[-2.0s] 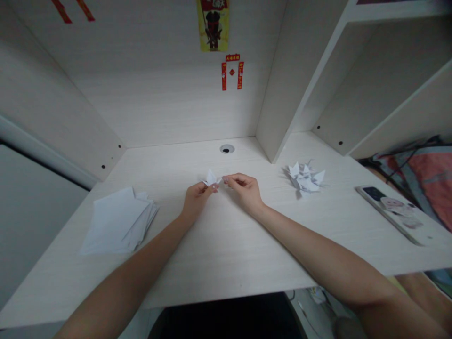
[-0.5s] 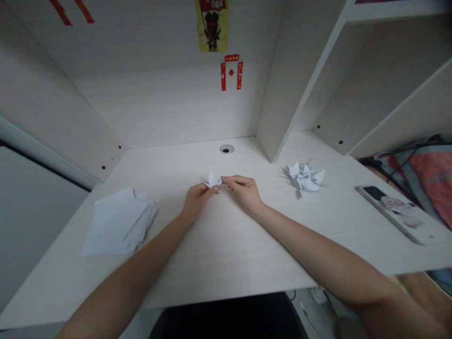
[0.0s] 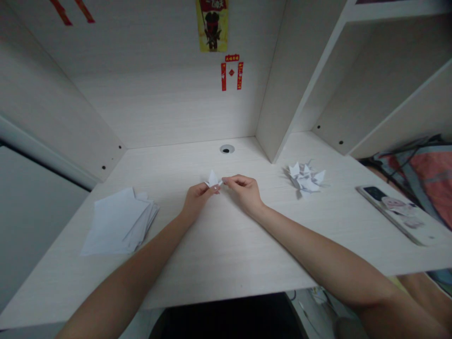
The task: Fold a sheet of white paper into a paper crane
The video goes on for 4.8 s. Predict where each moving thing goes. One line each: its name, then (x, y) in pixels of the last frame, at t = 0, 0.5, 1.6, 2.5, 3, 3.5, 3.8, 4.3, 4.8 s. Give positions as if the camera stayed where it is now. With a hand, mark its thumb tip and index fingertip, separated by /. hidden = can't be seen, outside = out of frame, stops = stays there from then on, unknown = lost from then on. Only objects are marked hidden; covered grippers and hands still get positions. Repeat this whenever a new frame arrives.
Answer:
white paper crane: (213, 181) (210, 179) (216, 183) (221, 187) (220, 181) (217, 183) (217, 183) (219, 181) (221, 182)
right hand: (225, 180)/(224, 182) (228, 177)/(223, 176) (232, 174)/(226, 180) (224, 182)/(220, 182) (227, 182)/(224, 181) (224, 184)/(220, 183) (224, 186)/(218, 180) (225, 179)/(225, 186) (228, 176)/(228, 187)

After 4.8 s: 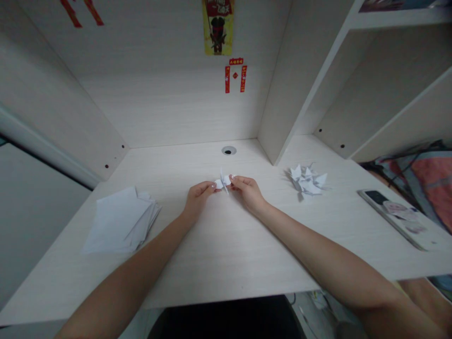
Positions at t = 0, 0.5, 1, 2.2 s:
white paper crane: (223, 183) (223, 182) (223, 182) (229, 194)
left hand: (216, 185)/(220, 190) (216, 185)/(218, 190) (216, 186)/(217, 193) (224, 193)/(224, 185)

